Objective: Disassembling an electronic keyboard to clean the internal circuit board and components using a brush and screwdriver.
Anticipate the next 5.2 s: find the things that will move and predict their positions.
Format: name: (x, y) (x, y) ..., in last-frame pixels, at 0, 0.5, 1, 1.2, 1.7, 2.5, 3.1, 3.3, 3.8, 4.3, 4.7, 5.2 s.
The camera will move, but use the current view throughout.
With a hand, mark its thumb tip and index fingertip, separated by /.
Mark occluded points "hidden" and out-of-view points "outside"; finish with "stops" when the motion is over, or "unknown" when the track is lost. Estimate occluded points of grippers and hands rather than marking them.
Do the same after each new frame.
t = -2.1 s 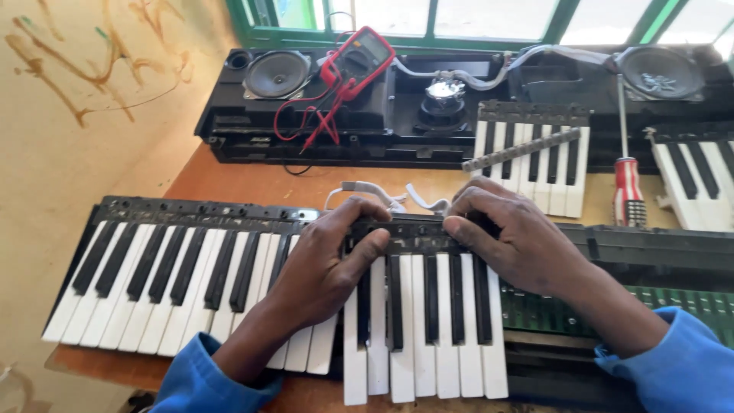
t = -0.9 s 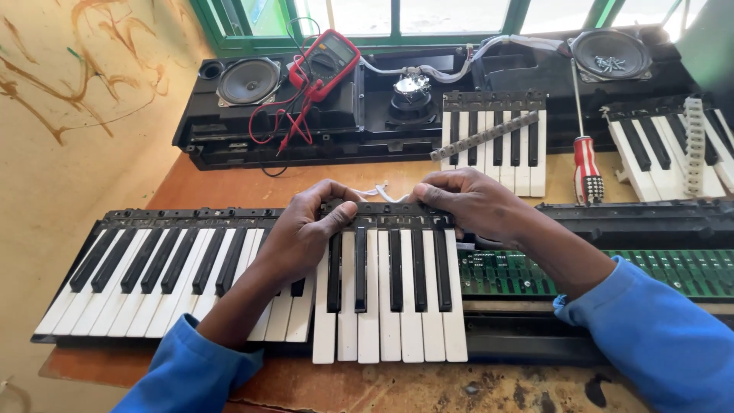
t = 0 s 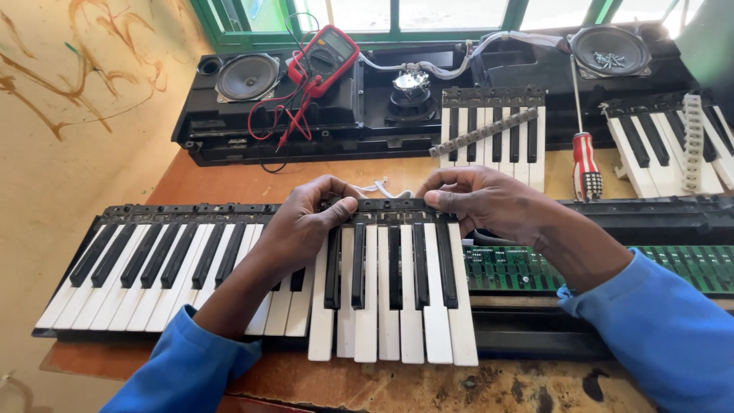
one-octave piano key section: (393, 281) (394, 277) (399, 272) (397, 273) (403, 263) (392, 253) (406, 243) (419, 240) (418, 251) (408, 242) (400, 237) (402, 238)
left hand: (358, 201)/(362, 200) (358, 209)/(350, 209) (356, 205)/(362, 208) (358, 202)/(357, 206) (360, 198)/(352, 203) (338, 224)/(321, 178) (358, 217)/(370, 202) (366, 252)/(380, 208) (359, 243)/(375, 199) (335, 215)/(348, 204) (334, 206)/(342, 185) (341, 174)/(350, 184)
right hand: (430, 192)/(420, 203) (432, 195)/(423, 204) (426, 203)/(421, 222) (426, 200)/(422, 218) (432, 190)/(428, 207) (434, 188)/(422, 181) (441, 164)/(430, 162) (449, 151)/(444, 149) (445, 163)/(431, 159) (445, 158)/(429, 162) (445, 167)/(420, 158) (444, 168)/(422, 153)

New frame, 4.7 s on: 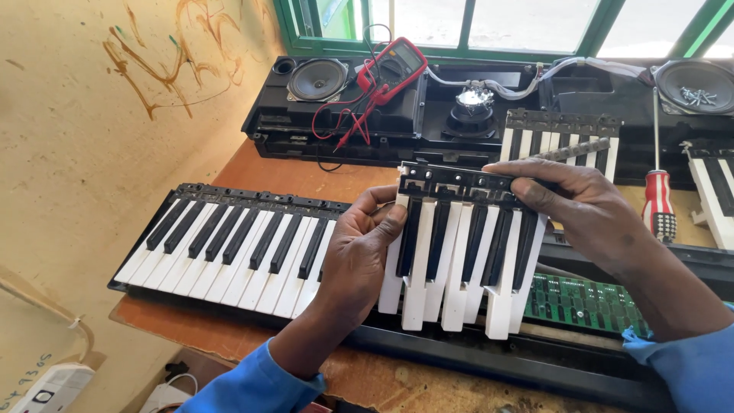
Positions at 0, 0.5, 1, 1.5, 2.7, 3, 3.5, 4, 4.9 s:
one-octave piano key section: (461, 247) (464, 248) (463, 244) (488, 247) (439, 94) (415, 100) (442, 133) (449, 134) (449, 134)
white rubber contact strip: hidden hidden hidden hidden (427, 278) (427, 278) (427, 278) (417, 278) (492, 168)
left hand: (402, 207)/(410, 189) (415, 178)/(421, 188) (428, 195)/(432, 181) (432, 245)/(429, 218) (376, 44)/(383, 44) (373, 55)/(373, 53) (409, 95)/(400, 89) (422, 104)/(393, 89) (419, 125)/(408, 101)
right hand: (518, 184)/(489, 172) (517, 185)/(492, 167) (533, 189)/(513, 182) (548, 261)/(533, 223) (611, 106)/(565, 114) (549, 150)/(529, 164) (491, 223)/(486, 230) (456, 294)/(454, 280) (524, 171)/(538, 183)

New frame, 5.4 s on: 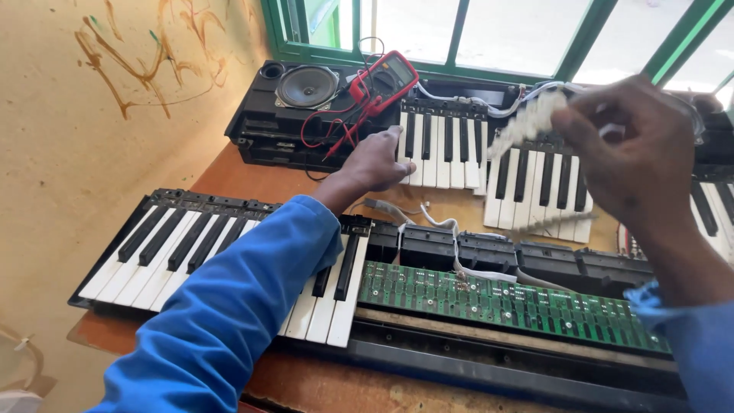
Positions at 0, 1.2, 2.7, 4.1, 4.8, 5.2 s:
one-octave piano key section: (442, 145) (446, 150) (447, 150) (457, 149) (480, 132) (479, 146)
one-octave piano key section: (541, 187) (541, 187) (541, 187) (556, 191) (627, 187) (622, 186)
white rubber contact strip: (525, 124) (448, 178) (448, 178) (451, 186) (464, 181) (467, 187)
wooden paintbrush: hidden hidden outside (625, 137) (720, 126) (694, 135)
red and white screwdriver: (625, 241) (625, 241) (625, 241) (614, 210) (703, 206) (684, 213)
left hand: (415, 165)/(399, 127) (419, 165)/(416, 137) (424, 167)/(384, 143) (456, 175)/(431, 155) (466, 165)/(424, 130) (469, 172)/(447, 155)
right hand: (561, 104)/(572, 118) (618, 205)/(611, 206) outside (587, 182)/(599, 179) (664, 172)/(675, 166) (647, 181)/(664, 177)

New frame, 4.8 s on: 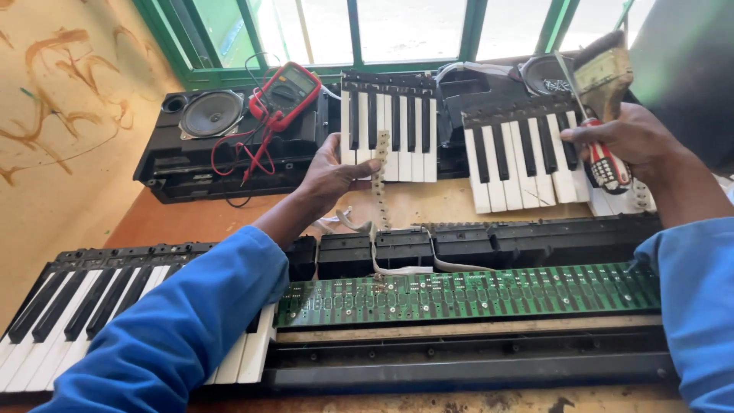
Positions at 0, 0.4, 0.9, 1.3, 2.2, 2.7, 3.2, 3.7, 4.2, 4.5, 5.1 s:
one-octave piano key section: (390, 126) (394, 138) (394, 136) (394, 138) (401, 137) (409, 135) stops
white rubber contact strip: (381, 178) (384, 184) (388, 190) (380, 191) (374, 189) (365, 180) (369, 138) (367, 154) stops
wooden paintbrush: (603, 78) (585, 90) (615, 77) (563, 83) (618, 98) (594, 96) (570, 108) (567, 106) (565, 107) (565, 104) (580, 96)
red and white screwdriver: (602, 158) (590, 167) (612, 156) (585, 164) (647, 179) (634, 180) (618, 185) (611, 184) stops
left hand: (378, 162)/(340, 133) (385, 168)/(365, 155) (394, 191)/(361, 162) (384, 202)/(332, 154) (376, 197)/(345, 152) (365, 184)/(340, 135) (368, 144)/(356, 109) (571, 209)/(536, 215) (522, 198)/(537, 204) (515, 206)/(529, 212) (520, 201)/(524, 210)
right hand: (564, 131)/(577, 123) (555, 143)/(571, 135) (588, 125)/(611, 111) (547, 131)/(577, 106) (612, 138)/(649, 128) (590, 139)/(618, 123) (570, 144)/(595, 131) (566, 140)/(591, 131) (563, 142)/(592, 130) (564, 140)/(592, 133) (576, 132)/(609, 131)

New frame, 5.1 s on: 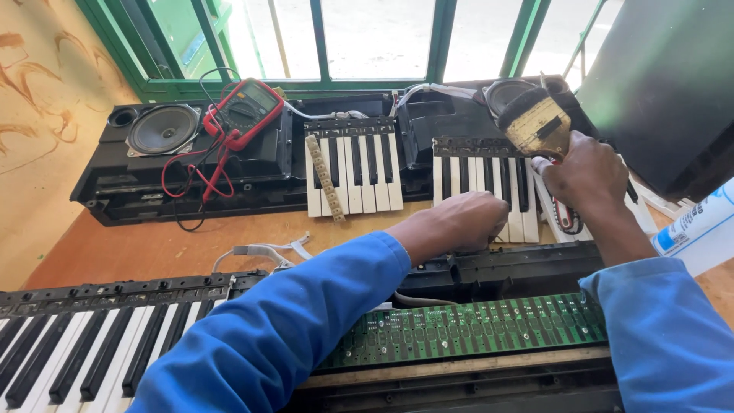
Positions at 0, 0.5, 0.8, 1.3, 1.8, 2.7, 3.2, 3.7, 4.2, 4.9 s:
gray rubber contact strip: hidden (421, 240) (414, 187) (421, 112) (458, 125) stops
white rubber contact strip: (326, 179) (326, 179) (326, 179) (326, 179) (326, 179) (330, 192) (320, 146) (361, 123) (368, 128) (354, 139)
wooden paintbrush: (537, 124) (538, 123) (538, 125) (557, 117) (535, 121) (548, 114) stops
red and white screwdriver: (563, 212) (563, 212) (564, 215) (564, 208) (547, 209) stops
left hand: (480, 227)/(483, 237) (459, 233)/(460, 231) (452, 152)/(458, 151) (500, 117)/(495, 122) (448, 173)/(419, 162) (352, 146)/(319, 141) (331, 127)/(319, 131) (359, 105)/(364, 122) (376, 123)/(377, 122) (412, 302)/(405, 222)
right hand: (533, 159)/(564, 158) (533, 159)/(563, 158) (534, 161)/(566, 161) (541, 154)/(563, 155) (525, 165)/(537, 175) (532, 150)/(550, 151) (531, 150)/(546, 155) stops

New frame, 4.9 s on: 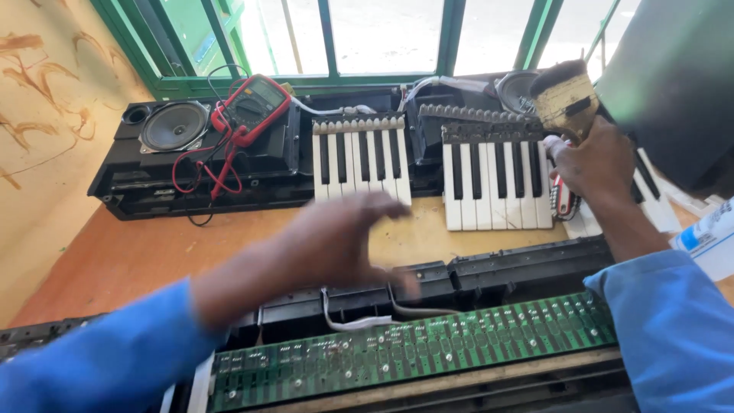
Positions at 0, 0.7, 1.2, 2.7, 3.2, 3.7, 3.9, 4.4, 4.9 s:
wooden paintbrush: (565, 101) (558, 85) (548, 93) hidden hidden (496, 195) (487, 198) (350, 243) (333, 276)
red and white screwdriver: (563, 196) (569, 193) (560, 204) hidden hidden (448, 161) (440, 162) hidden hidden
keyboard base with green circuit board: (346, 361) (370, 335) (349, 351) (366, 333) (381, 325) (403, 313) (414, 308) (369, 337) (369, 337)
left hand: (415, 297)/(411, 216) outside/(420, 387) outside/(414, 412) outside outside (10, 336)/(1, 351) (29, 322)/(11, 344) (309, 345)/(302, 238) (306, 324)/(339, 258)
right hand: (548, 138)/(562, 141) (555, 133)/(561, 121) (555, 149)/(557, 123) unknown

